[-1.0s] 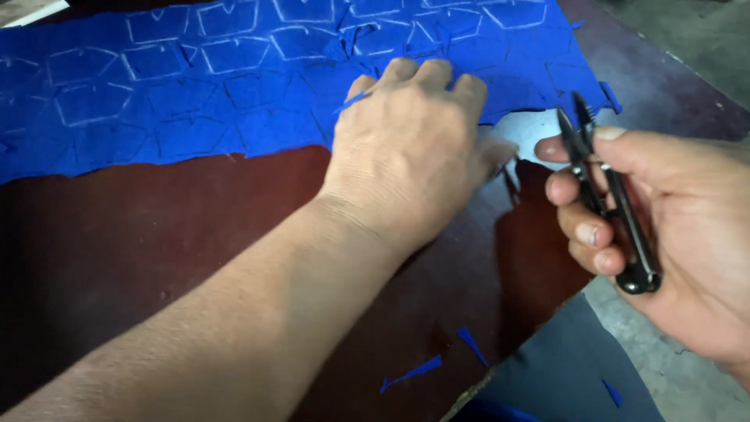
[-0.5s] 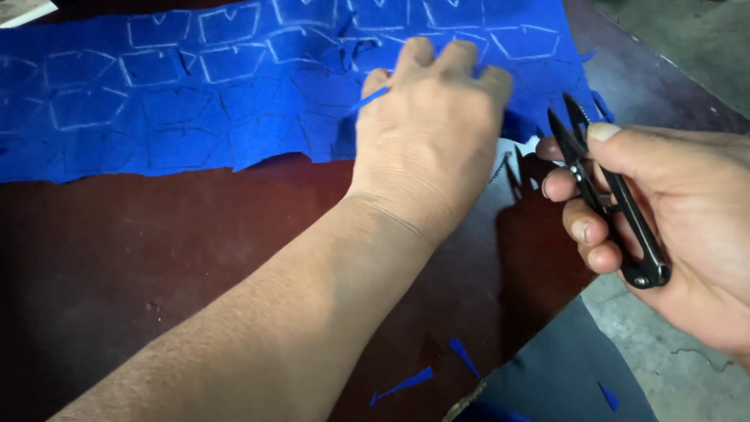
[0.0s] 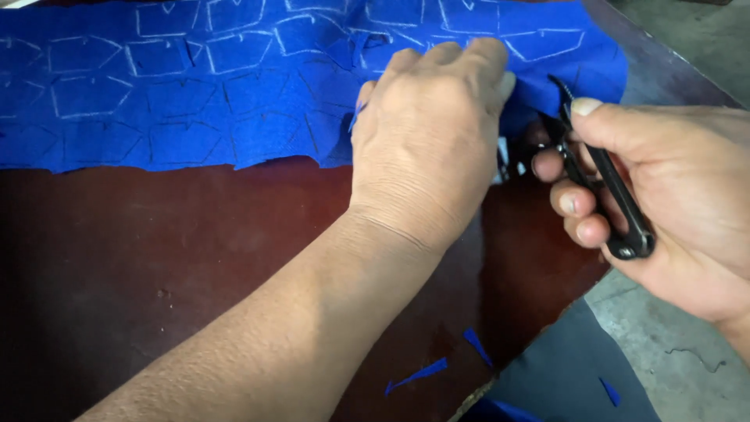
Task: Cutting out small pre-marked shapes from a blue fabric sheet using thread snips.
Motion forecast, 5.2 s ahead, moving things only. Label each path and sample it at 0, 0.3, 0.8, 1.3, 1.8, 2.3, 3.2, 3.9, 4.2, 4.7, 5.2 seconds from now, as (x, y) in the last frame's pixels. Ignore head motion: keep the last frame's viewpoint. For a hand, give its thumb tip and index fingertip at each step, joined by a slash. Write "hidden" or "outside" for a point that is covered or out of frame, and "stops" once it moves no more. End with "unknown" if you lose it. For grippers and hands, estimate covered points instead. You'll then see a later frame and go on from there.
blue fabric sheet with marked shapes: (305, 80) (309, 68) (293, 61) (321, 56) (323, 52) (324, 58) (322, 67) stops
black thread snips: (595, 173) (603, 145) (577, 109) (614, 146) (620, 150) (614, 139) (605, 118) (603, 106) (607, 98) stops
left hand: (498, 75)/(481, 100) (511, 75)/(493, 89) (489, 71)/(488, 31) (539, 78)/(533, 39) (524, 81)/(523, 104) (528, 74)/(529, 39) (539, 69)/(532, 44) (548, 73)/(527, 54) (535, 64)/(524, 60) (529, 73)/(526, 46) (509, 83)/(522, 33)
right hand: (573, 108)/(547, 135) (581, 82)/(567, 105) (552, 49)/(526, 86) (587, 77)/(561, 120) (609, 53)/(585, 99) (597, 71)/(573, 118) (581, 61)/(583, 98) (573, 50)/(571, 85) (575, 46)/(572, 83) (571, 44)/(574, 81) (572, 47)/(588, 79)

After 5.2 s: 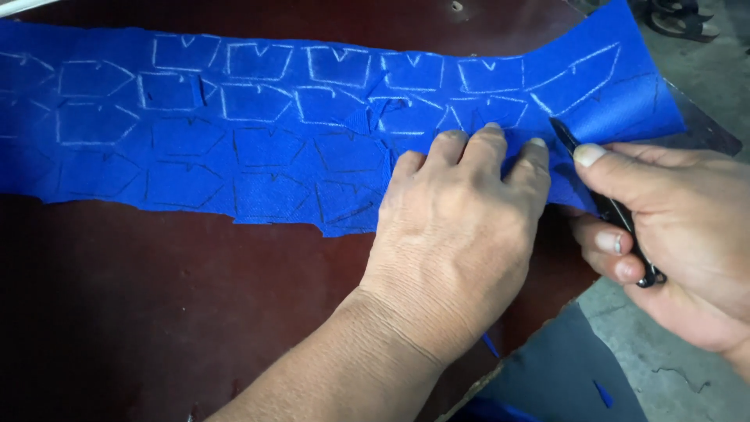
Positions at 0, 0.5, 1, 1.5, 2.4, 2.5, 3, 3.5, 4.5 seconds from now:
black thread snips: (605, 202) (604, 196) (605, 191) (605, 194) (599, 186) (598, 186) (592, 176) (592, 172) (587, 168)
left hand: (516, 186)/(533, 142) (515, 195)/(536, 148) (520, 187)/(536, 135) (494, 183)/(510, 123) (500, 183)/(518, 123) (500, 182)/(518, 122) (506, 177)/(519, 120) stops
right hand: (577, 151)/(590, 186) (576, 146)/(584, 176) (575, 140)/(591, 171) (576, 146)/(572, 178) (569, 139)/(581, 172) (567, 140)/(579, 173) (565, 129)/(577, 164) (564, 125)/(581, 163) (557, 122)/(579, 151)

